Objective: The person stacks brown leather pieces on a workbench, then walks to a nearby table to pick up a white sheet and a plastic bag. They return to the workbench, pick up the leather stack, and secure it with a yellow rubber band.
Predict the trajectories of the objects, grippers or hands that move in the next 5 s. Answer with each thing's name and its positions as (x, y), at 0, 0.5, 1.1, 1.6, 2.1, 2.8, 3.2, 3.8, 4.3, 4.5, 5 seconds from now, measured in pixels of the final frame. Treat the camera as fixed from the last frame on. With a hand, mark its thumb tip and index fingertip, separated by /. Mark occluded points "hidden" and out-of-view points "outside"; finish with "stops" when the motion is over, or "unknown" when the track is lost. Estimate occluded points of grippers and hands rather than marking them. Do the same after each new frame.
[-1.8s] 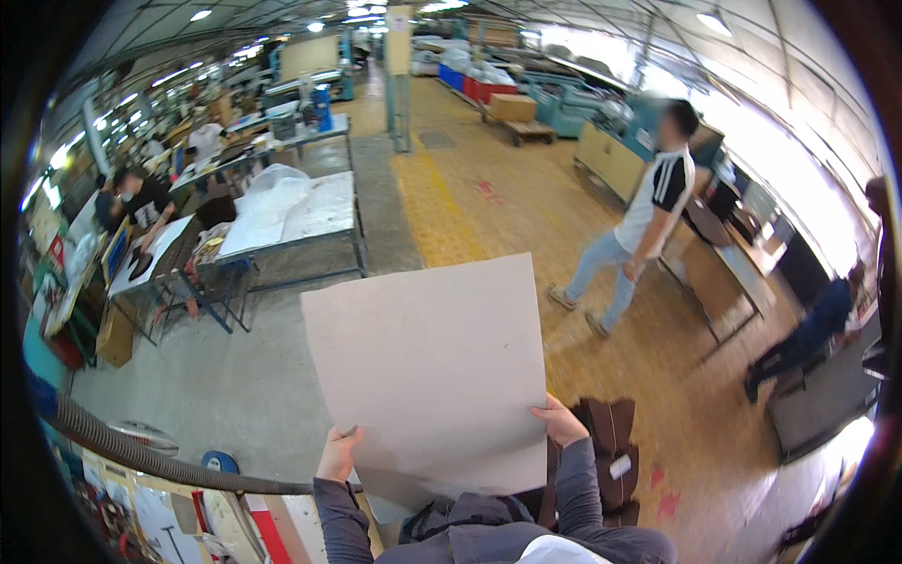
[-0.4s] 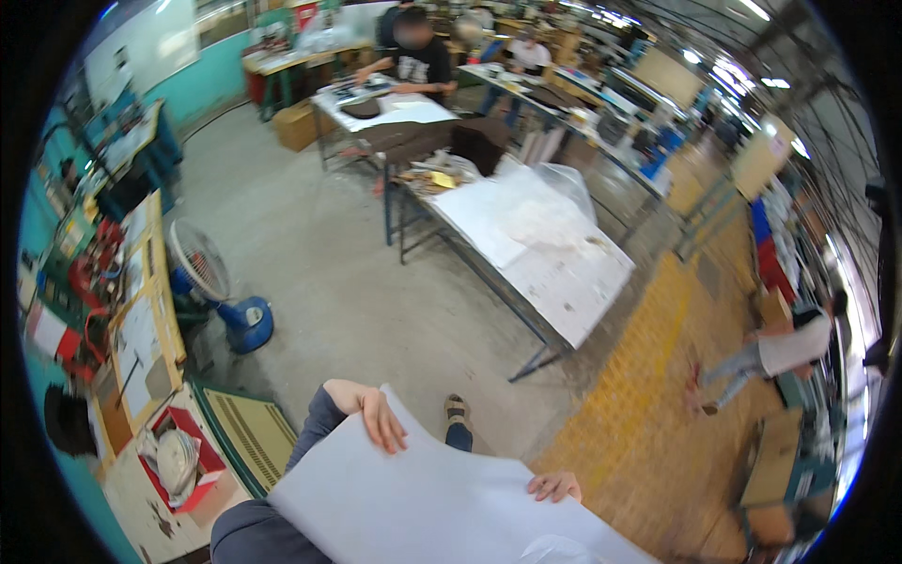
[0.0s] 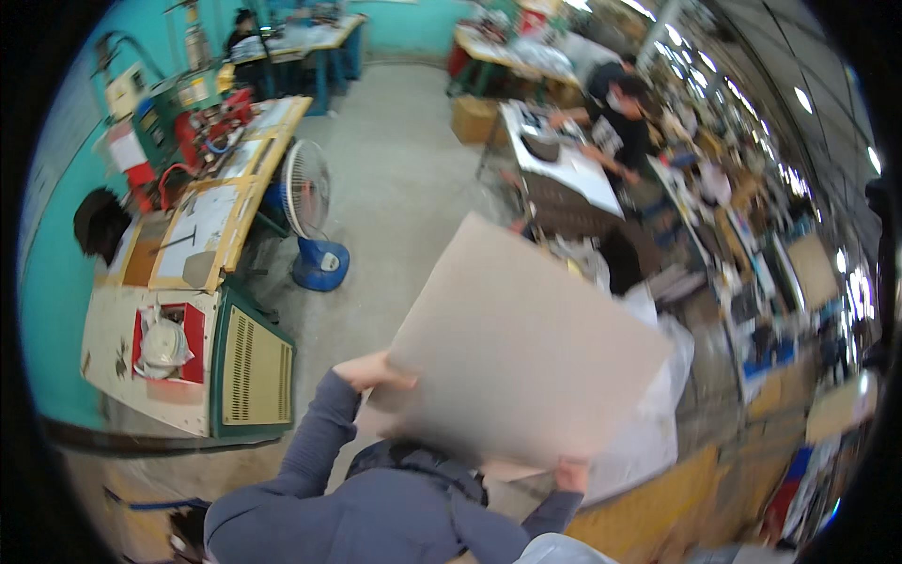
large white and grey sheet: (514, 352) (513, 315) (545, 158) (505, 94) (473, 77) (450, 68) (450, 67) (446, 67) (360, 85) (340, 117) (440, 241)
left hand: (405, 393)/(413, 383) (392, 296)/(421, 292) (468, 151)/(480, 145) (475, 107)/(492, 92) (458, 85)/(465, 68) (449, 79)/(449, 63) (449, 78)/(450, 62) (451, 76)/(451, 66) (388, 74)/(386, 87) (390, 95)/(377, 111) (537, 204)/(528, 211)
right hand: (565, 454)/(570, 436) (550, 281)/(540, 286) (570, 175)/(568, 174) (507, 86)/(502, 86) (461, 69)/(455, 70) (435, 65)/(427, 66) (433, 65)/(425, 66) (419, 66)/(409, 69) (347, 94)/(336, 105) (329, 115)/(318, 130) (344, 216)/(345, 227)

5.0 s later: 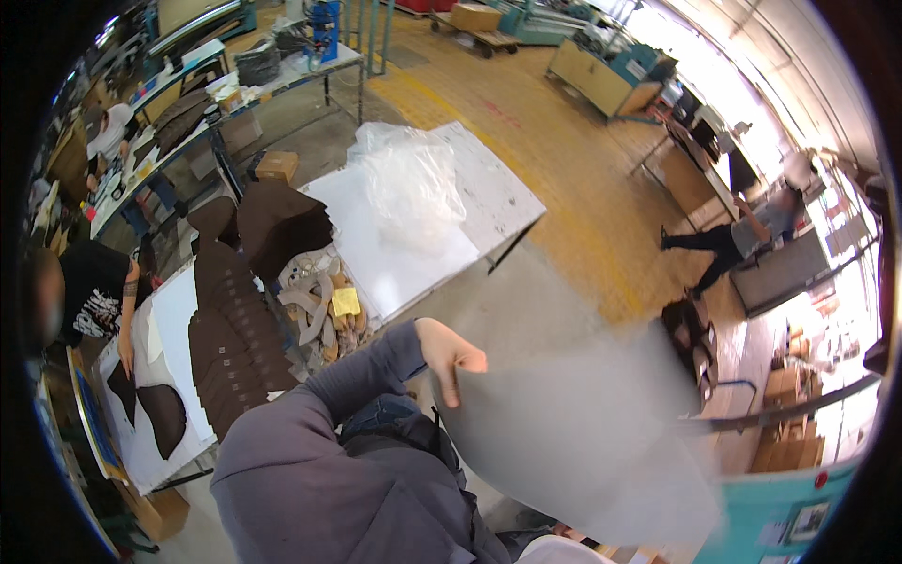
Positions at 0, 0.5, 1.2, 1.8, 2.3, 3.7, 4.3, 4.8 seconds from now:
large white and grey sheet: (578, 444) (542, 354) (541, 131) (583, 123) (524, 100) (568, 145) (508, 134) (414, 196)
clear plastic bag: (406, 180) (406, 180) (406, 180) (406, 180) (406, 180) (406, 180) (393, 147) (336, 135)
left hand: (460, 413)/(479, 415) (485, 310)/(499, 312) (475, 200)/(481, 203) (493, 181)/(496, 181) (471, 183)/(472, 179) (477, 170)/(463, 156) (356, 181)/(337, 171) (433, 284)/(391, 282)
right hand: (578, 523)/(591, 509) (640, 385)/(633, 376) (612, 210)/(602, 205) (597, 150)/(587, 145) (567, 155)/(558, 149) (588, 142)/(581, 137) (540, 146)/(536, 148) (418, 192)/(420, 186)

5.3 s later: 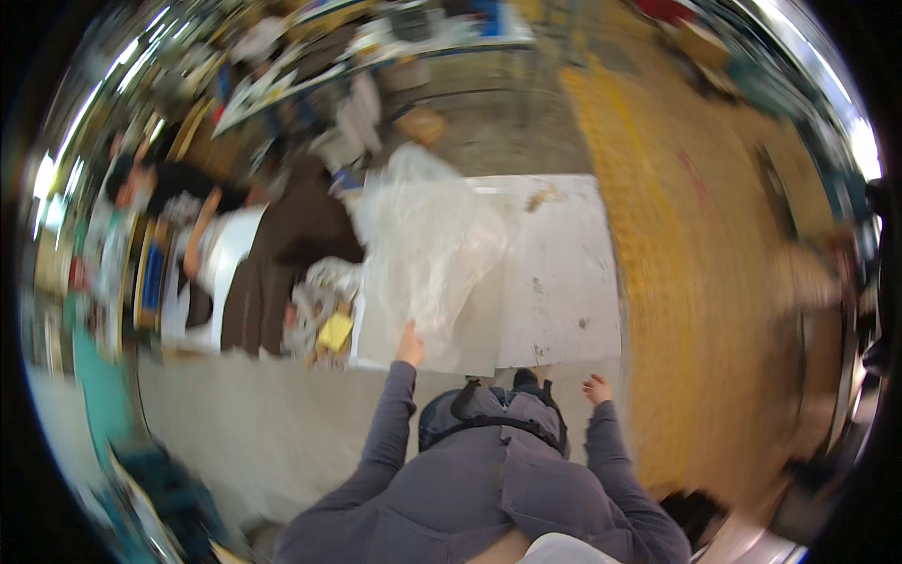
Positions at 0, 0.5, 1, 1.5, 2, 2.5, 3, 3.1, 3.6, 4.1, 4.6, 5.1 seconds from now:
left hand: (428, 337)/(414, 316) (500, 283)/(490, 271) (604, 402)/(606, 399) (680, 405)/(675, 402) (674, 482)/(675, 477) outside outside outside outside outside outside outside
right hand: (594, 379)/(595, 374) (525, 472)/(521, 476) (618, 464)/(618, 461) (592, 501)/(590, 500) (575, 476)/(573, 468) outside outside outside outside outside outside outside

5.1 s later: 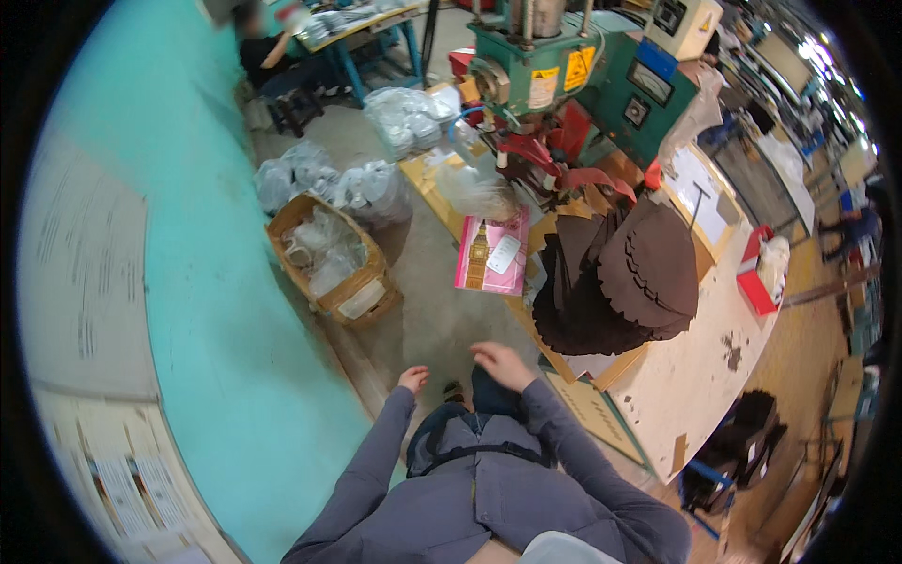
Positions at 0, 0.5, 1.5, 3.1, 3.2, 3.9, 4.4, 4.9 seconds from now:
stack of brown leather pieces: (645, 268) (645, 268) (645, 268) (640, 280) (636, 281) (649, 305) (649, 338) (752, 303)
left hand: (426, 370)/(427, 365) (454, 320)/(458, 318) (494, 313)/(508, 304) (589, 262)/(583, 252) (586, 267)/(580, 256) (589, 270)/(595, 265) (590, 264)/(596, 259) (683, 370)/(682, 239)
right hand: (479, 357)/(474, 347) (526, 270)/(527, 254) (496, 321)/(500, 316) (666, 258)/(660, 228) (659, 261)/(658, 231) (676, 305)/(673, 293) (671, 376)/(664, 358) (750, 385)/(756, 339)

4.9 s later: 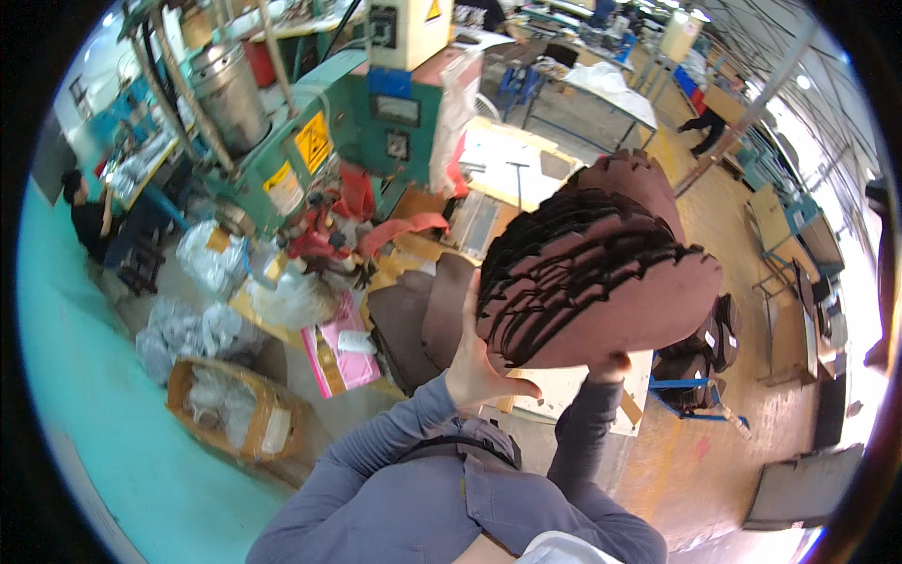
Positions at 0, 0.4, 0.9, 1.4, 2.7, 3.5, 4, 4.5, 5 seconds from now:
stack of brown leather pieces: (592, 282) (577, 264) (552, 275) (518, 288) (559, 368) (540, 372) (474, 299) (475, 305) (459, 330)
left hand: (539, 398)/(471, 274) (509, 363)/(502, 290) (519, 368)/(431, 241) (489, 356)/(433, 256) (554, 327)/(561, 300) (435, 371)/(494, 344) (357, 293)/(397, 277) (369, 303)/(398, 289) (366, 318)/(386, 291)
right hand: (639, 350)/(626, 297) (634, 325)/(619, 270) (610, 317)/(585, 281) (580, 326)/(553, 287) (593, 377)/(568, 345) (571, 388)/(548, 347) (494, 350)/(501, 313) (493, 350)/(499, 316) (495, 368)/(493, 327)

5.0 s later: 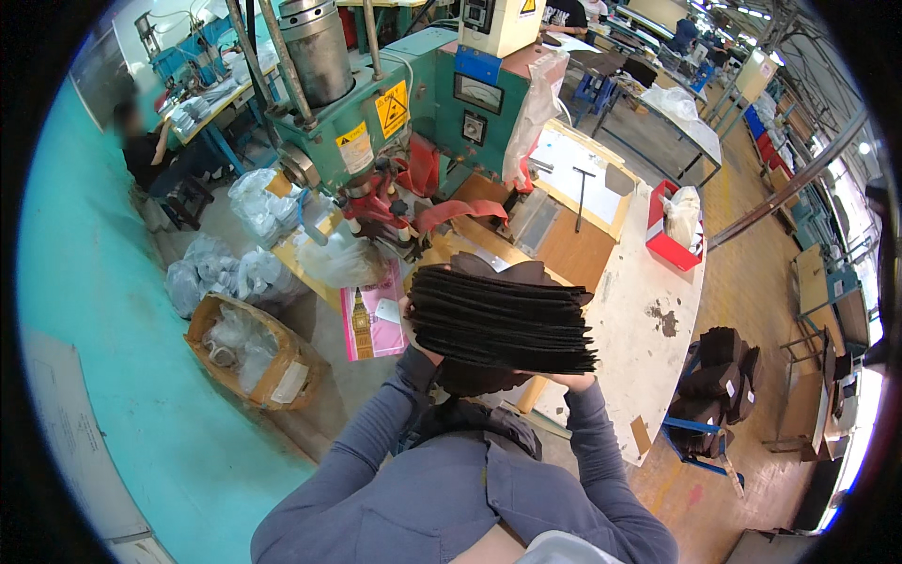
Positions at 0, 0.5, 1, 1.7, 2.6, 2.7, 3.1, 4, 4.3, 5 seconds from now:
stack of brown leather pieces: (500, 321) (516, 314) (574, 297) (470, 317) (483, 328) (489, 332) (498, 330) (498, 358) (499, 362) (498, 353)
yellow rubber band: hidden hidden hidden hidden hidden hidden hidden (566, 344) (571, 353) (558, 316)
left hand: (411, 291)/(437, 269) (422, 273)/(449, 266) (497, 354)/(503, 307) (379, 335)/(413, 310) (418, 338)/(435, 324) (437, 337)/(445, 327) (478, 372)/(468, 350) (566, 281)/(572, 296) (557, 291)/(553, 309) (577, 252)/(535, 242)
right hand: (528, 365)/(533, 325) (526, 359)/(533, 322) (598, 350)/(594, 317) (582, 338)/(572, 293) (567, 384)/(567, 338) (556, 365)/(559, 337) (561, 322)/(558, 317) (547, 353)/(545, 324) (545, 360)/(540, 336) (536, 356)/(537, 317)

